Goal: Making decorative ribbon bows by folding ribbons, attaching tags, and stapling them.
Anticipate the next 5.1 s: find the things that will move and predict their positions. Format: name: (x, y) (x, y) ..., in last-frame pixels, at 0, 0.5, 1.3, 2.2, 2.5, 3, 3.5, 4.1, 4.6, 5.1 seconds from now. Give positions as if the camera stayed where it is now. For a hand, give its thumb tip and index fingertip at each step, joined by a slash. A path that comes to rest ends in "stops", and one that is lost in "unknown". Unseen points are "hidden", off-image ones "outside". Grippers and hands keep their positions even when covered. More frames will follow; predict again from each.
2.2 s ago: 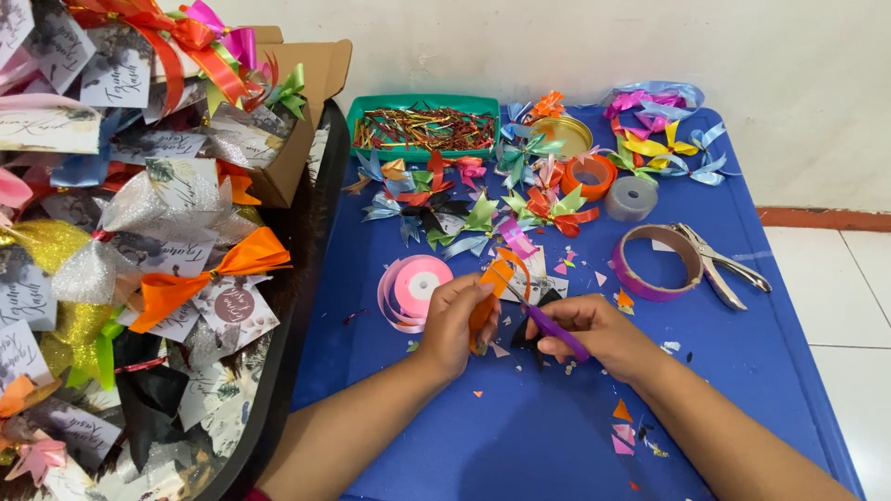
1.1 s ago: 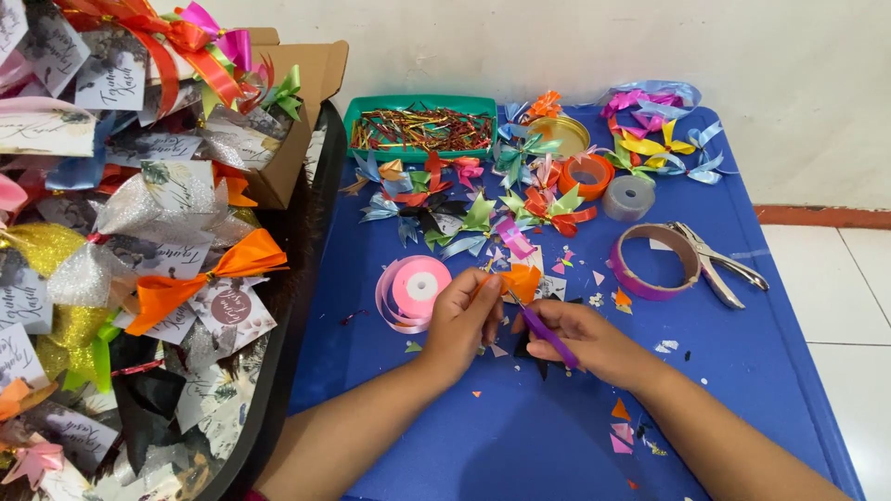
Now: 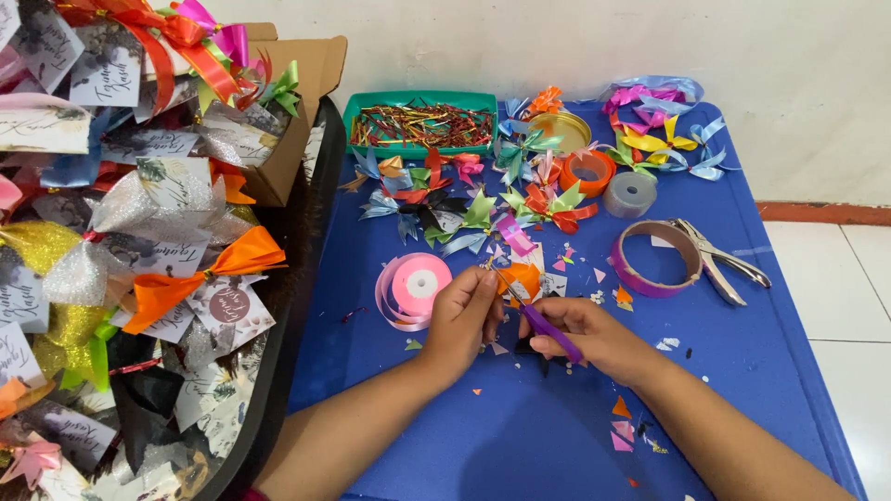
orange ribbon piece: (519, 280) (519, 276) (509, 265) (498, 279) (499, 278) (497, 272) (500, 276) (515, 280) stops
left hand: (490, 271)/(503, 306) (488, 269)/(503, 304) (470, 264)/(493, 284) (468, 268)/(497, 262) (463, 249)/(471, 310) (483, 274)/(488, 276) (491, 274)/(494, 284) (485, 269)/(502, 289) (482, 271)/(506, 295) (485, 271)/(509, 292)
right hand: (527, 342)/(519, 335) (526, 344)/(520, 334) (526, 351)/(521, 340) (529, 360)/(515, 339) (529, 359)/(517, 336) (526, 341)/(519, 321) (522, 345)/(513, 321) stops

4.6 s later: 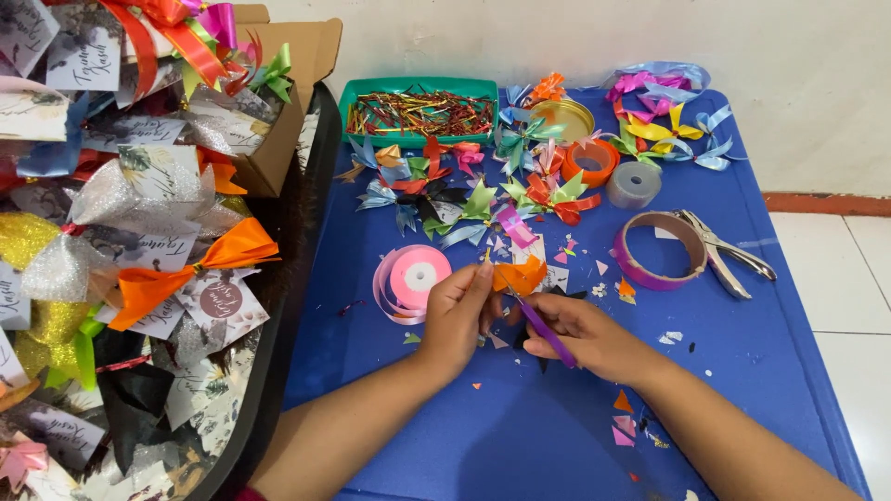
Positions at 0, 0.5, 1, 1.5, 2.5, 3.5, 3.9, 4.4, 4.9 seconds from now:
left hand: (481, 265)/(506, 290) (485, 266)/(509, 287) (484, 265)/(507, 290) (482, 264)/(505, 290) (484, 264)/(504, 291) (482, 265)/(500, 295) (478, 263)/(500, 289) (470, 259)/(496, 275) (465, 256)/(490, 266)

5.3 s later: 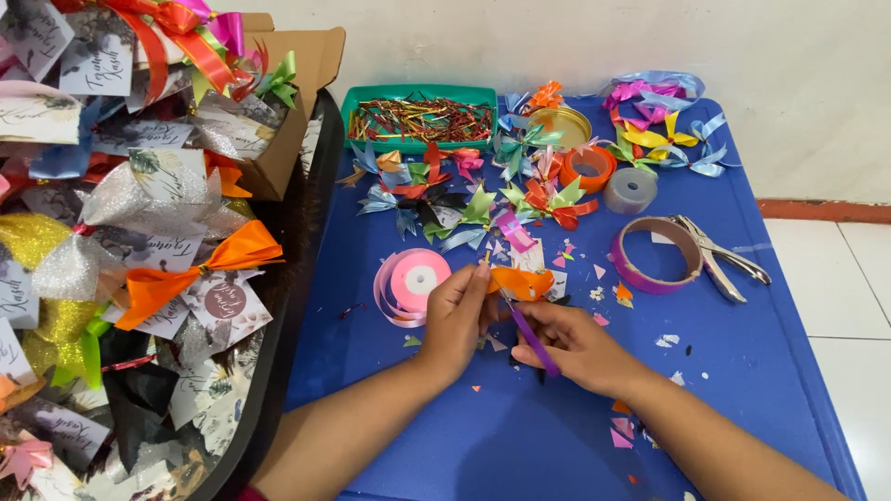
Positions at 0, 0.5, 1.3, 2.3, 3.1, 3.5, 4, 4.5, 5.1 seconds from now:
orange ribbon piece: (521, 283) (522, 279) (518, 273) (532, 241) (506, 298) (493, 293) (572, 309) (559, 288) (549, 262)
purple-handled scissors: (525, 327) (517, 326) (523, 322) (595, 257) (564, 289) (575, 284) (604, 256) (608, 264) (617, 274)
left hand: (480, 266)/(501, 295) (475, 265)/(494, 300) (476, 268)/(500, 290) (458, 257)/(486, 266) (422, 257)/(452, 300) (437, 262)/(458, 295) (544, 343)/(558, 328) (529, 316)/(524, 259) (539, 352)/(555, 313)
right hand: (512, 351)/(503, 319) (507, 352)/(500, 321) (513, 346)/(501, 319) (590, 274)/(567, 255) (536, 302)/(548, 252) (544, 291)/(575, 241) (604, 287)/(620, 274) (604, 302)/(606, 300) (664, 240)/(666, 232)

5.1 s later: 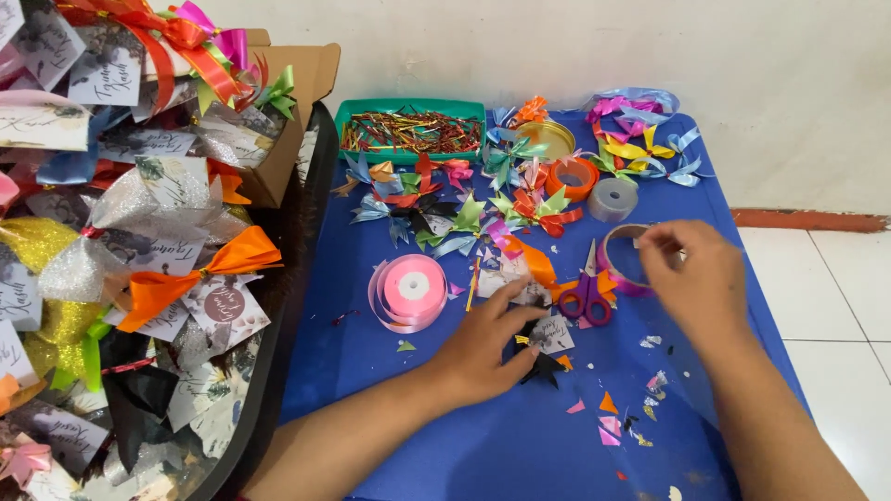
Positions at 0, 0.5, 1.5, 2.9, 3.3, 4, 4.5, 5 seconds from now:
orange ribbon piece: (539, 269) (504, 284) (522, 287) (543, 255) stops
light blue ribbon bow: (457, 244) (457, 244) (457, 244) (538, 274) (537, 296) (547, 290) (544, 305) (545, 307)
left hand: (531, 356)/(545, 318) (538, 381)/(555, 337) (539, 385)/(555, 347) (514, 309)/(516, 296) (524, 307)/(522, 322) (518, 306)/(523, 304) (516, 307)/(522, 313) (517, 310)/(520, 323)
right hand: (646, 247)/(648, 239) (547, 312)/(543, 302) (550, 300)/(547, 293) (539, 302)/(542, 258) (545, 301)/(542, 286) (533, 307)/(543, 290) (532, 313)/(523, 305) (539, 310)/(541, 323)

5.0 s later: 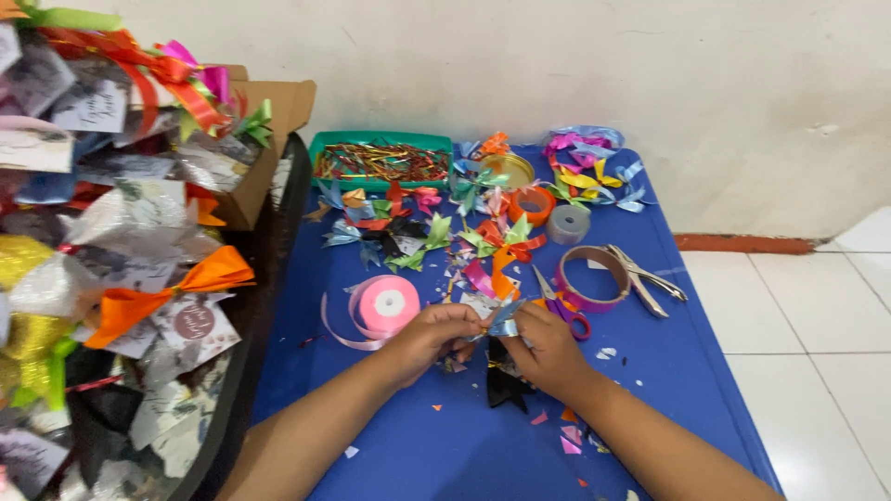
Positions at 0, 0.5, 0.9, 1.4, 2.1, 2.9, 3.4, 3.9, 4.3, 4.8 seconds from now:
light blue ribbon bow: (501, 320) (505, 318) (507, 309) (491, 319) (497, 303) (503, 314) (494, 316) (485, 322) (483, 326) (483, 331)
left hand: (477, 325)/(480, 337) (480, 327)/(486, 339) (478, 321)/(483, 325) (471, 315)/(477, 321) (474, 314)/(483, 318) (472, 322)/(478, 329) (468, 316)/(476, 321) (474, 325)/(484, 321) (477, 329)/(481, 328) (478, 337)/(479, 341)
right hand: (495, 324)/(498, 336) (504, 320)/(493, 314) (532, 291)/(521, 280) (486, 321)/(480, 311) (488, 323)/(484, 309) (485, 327)/(486, 319) (486, 324)/(483, 327) (489, 317)/(484, 318) (489, 319)/(483, 320) (484, 321)/(484, 328)

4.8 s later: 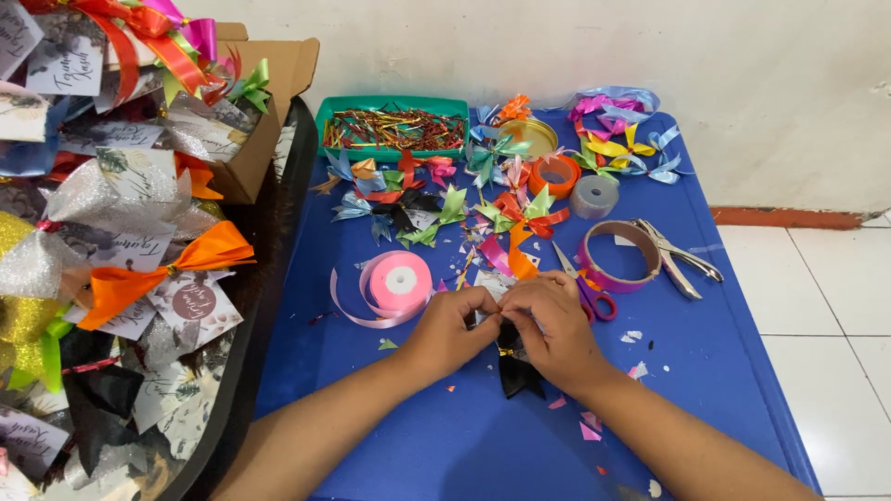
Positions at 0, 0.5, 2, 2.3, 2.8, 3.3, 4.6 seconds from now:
light blue ribbon bow: (501, 313) (503, 314) (500, 255) (496, 251) (495, 251) (499, 253) (500, 259)
black bow with tag: (518, 360) (518, 360) (519, 352) (535, 272) (527, 270) (530, 253) (535, 249)
left hand: (496, 320)/(497, 323) (501, 323)/(502, 325) (473, 278)/(482, 276) (471, 278)/(479, 274) (468, 275)/(478, 275) (472, 277)/(481, 277) (472, 280)/(482, 282)
right hand: (503, 304)/(503, 311) (510, 302)/(509, 312) (523, 324)/(511, 322) (563, 262)/(551, 256) (534, 316)/(524, 294) (523, 286)/(521, 254) (503, 313)/(504, 284)

